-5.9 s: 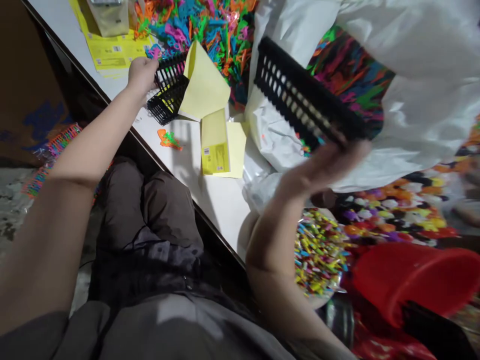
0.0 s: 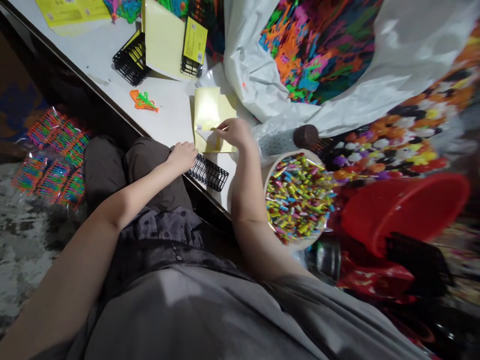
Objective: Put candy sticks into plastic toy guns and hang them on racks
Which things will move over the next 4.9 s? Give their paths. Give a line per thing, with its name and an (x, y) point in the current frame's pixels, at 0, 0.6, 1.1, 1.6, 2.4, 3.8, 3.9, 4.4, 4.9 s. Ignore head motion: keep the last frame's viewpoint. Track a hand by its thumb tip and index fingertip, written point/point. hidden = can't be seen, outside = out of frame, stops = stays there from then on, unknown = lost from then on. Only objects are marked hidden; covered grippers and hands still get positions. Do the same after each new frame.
black plastic slotted rack: (208, 172) (206, 175) (197, 170) (209, 173) (228, 178) (228, 178) (223, 172) (210, 167) (210, 167)
yellow barcode sticker: (208, 128) (229, 96) (196, 146) (196, 146) (228, 157) (206, 172) (207, 164) (228, 150) (220, 165)
left hand: (194, 160)/(194, 153) (198, 161)/(199, 151) (187, 129)/(199, 132) (188, 123)/(188, 140) (203, 138)/(203, 149) (207, 163)/(204, 161) (206, 154)/(204, 152) (206, 146)/(209, 144) (206, 155)/(203, 152)
right hand: (217, 132)/(216, 132) (248, 76)/(247, 75) (192, 149)/(188, 138) (204, 175)/(198, 179) (244, 163)/(239, 167) (226, 165)/(220, 164) (233, 162)/(235, 151) (243, 154)/(236, 162) (235, 163)/(235, 170)

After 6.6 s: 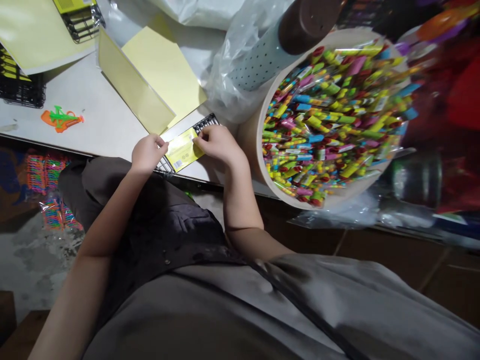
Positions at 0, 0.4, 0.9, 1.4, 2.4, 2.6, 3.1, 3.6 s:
black plastic slotted rack: (187, 146) (187, 146) (187, 146) (192, 143) (191, 148) (190, 148) (190, 152) (148, 154)
yellow barcode sticker: (182, 150) (183, 150) (181, 149) (185, 153) (183, 157) (183, 154) (182, 158) (146, 149)
left hand: (168, 145)/(162, 149) (167, 146)/(162, 148) (164, 147)/(159, 145) (184, 168)/(184, 144) (184, 178)/(185, 154) (180, 190)/(187, 168) (181, 184)/(191, 172) (96, 154)/(91, 133)
right hand: (195, 140)/(200, 145) (195, 140)/(200, 144) (193, 139)/(196, 143) (193, 144)/(201, 141) (186, 154)/(188, 134) (189, 153)/(192, 132) (190, 157)/(185, 143) (157, 157)/(165, 151)

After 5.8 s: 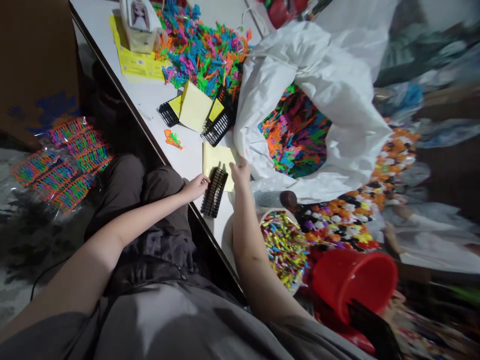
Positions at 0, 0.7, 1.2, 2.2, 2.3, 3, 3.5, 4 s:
pale yellow empty backing sheet: (195, 107) (200, 91) (250, 111) (230, 175) (233, 172) (232, 174) (176, 182) (167, 177)
left hand: (205, 184)/(208, 183) (200, 177)/(202, 176) (194, 166)/(203, 170) unknown
right hand: (229, 162)/(236, 156) (220, 93)/(216, 96) (288, 147)/(278, 148) (275, 197)/(266, 209) (285, 199)/(274, 209) (288, 201)/(271, 193) (196, 191)/(190, 182) (207, 163)/(212, 162)

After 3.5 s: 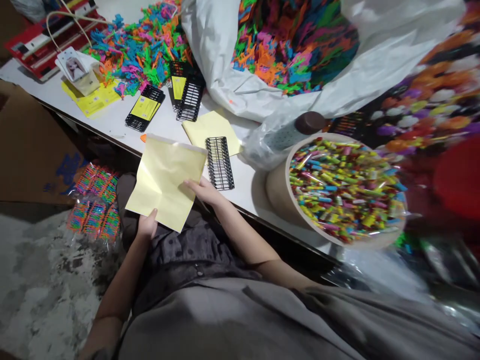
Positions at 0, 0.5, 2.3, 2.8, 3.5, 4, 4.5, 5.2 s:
pale yellow empty backing sheet: (167, 183) (159, 182) (88, 158) hidden hidden hidden hidden hidden
folded sheet of yellow labels: (210, 131) (210, 131) (206, 148) (212, 146) (206, 142) (187, 181) (180, 216) (174, 213)
left hand: (158, 208)/(152, 197) (150, 208)/(143, 198) (105, 175)/(100, 169) unknown
right hand: (183, 182)/(179, 177) (194, 147)/(201, 142) (224, 156)/(224, 156) (223, 152)/(224, 153) (224, 148)/(223, 150) (214, 167)/(204, 162) (188, 194)/(183, 192) (201, 207)/(201, 207)

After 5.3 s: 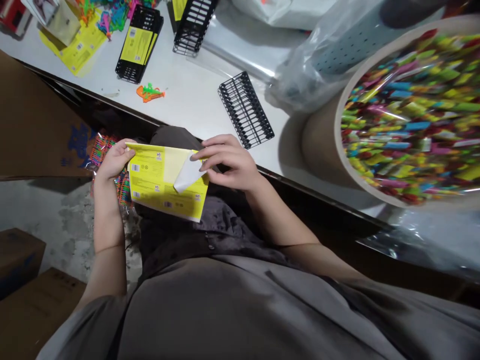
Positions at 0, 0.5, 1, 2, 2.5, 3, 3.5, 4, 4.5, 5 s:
black plastic slotted rack: (246, 110) (246, 110) (246, 110) (246, 110) (246, 110) (246, 110) (246, 110) (248, 127) (225, 128) (225, 128)
folded sheet of yellow labels: (167, 181) (162, 176) (161, 172) (163, 177) (148, 115) (199, 29) (183, 51) stops
yellow barcode sticker: (189, 174) (215, 170) (235, 165) (245, 171) (306, 134) (256, 137) (221, 136) (211, 112) (216, 109) (218, 110)
left hand: (137, 152)/(137, 147) (136, 142)/(133, 139) (137, 134)/(134, 132) (129, 146)/(128, 145) (118, 135)/(118, 130) (187, 58)/(172, 50) (213, 124)/(211, 126) (193, 112)/(190, 116) (197, 112)/(196, 113) (199, 109)/(200, 111)
right hand: (201, 172)/(203, 171) (233, 160)/(229, 161) (261, 150)/(251, 154) (274, 159)/(273, 156) (337, 104)/(328, 114) (281, 121)/(293, 101) (233, 121)/(227, 110) (232, 126)/(227, 128) (240, 99)/(240, 112) (241, 108)/(243, 120)

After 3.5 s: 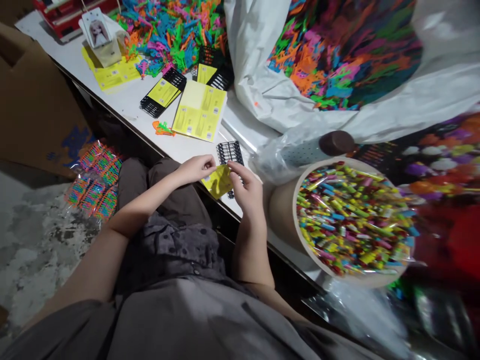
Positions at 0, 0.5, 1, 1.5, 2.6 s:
black plastic slotted rack: (231, 160) (236, 179) (218, 174) stops
yellow barcode sticker: (217, 181) (212, 159) (217, 158) (219, 159) (223, 165)
left hand: (213, 169)/(212, 170) (199, 154)/(197, 156) (202, 155)/(201, 155) (204, 154)/(205, 155) (212, 155)/(208, 160)
right hand: (231, 173)/(227, 163) (225, 175)/(220, 174) (237, 158)/(235, 167) (236, 164)/(235, 173) (237, 173)/(235, 177)

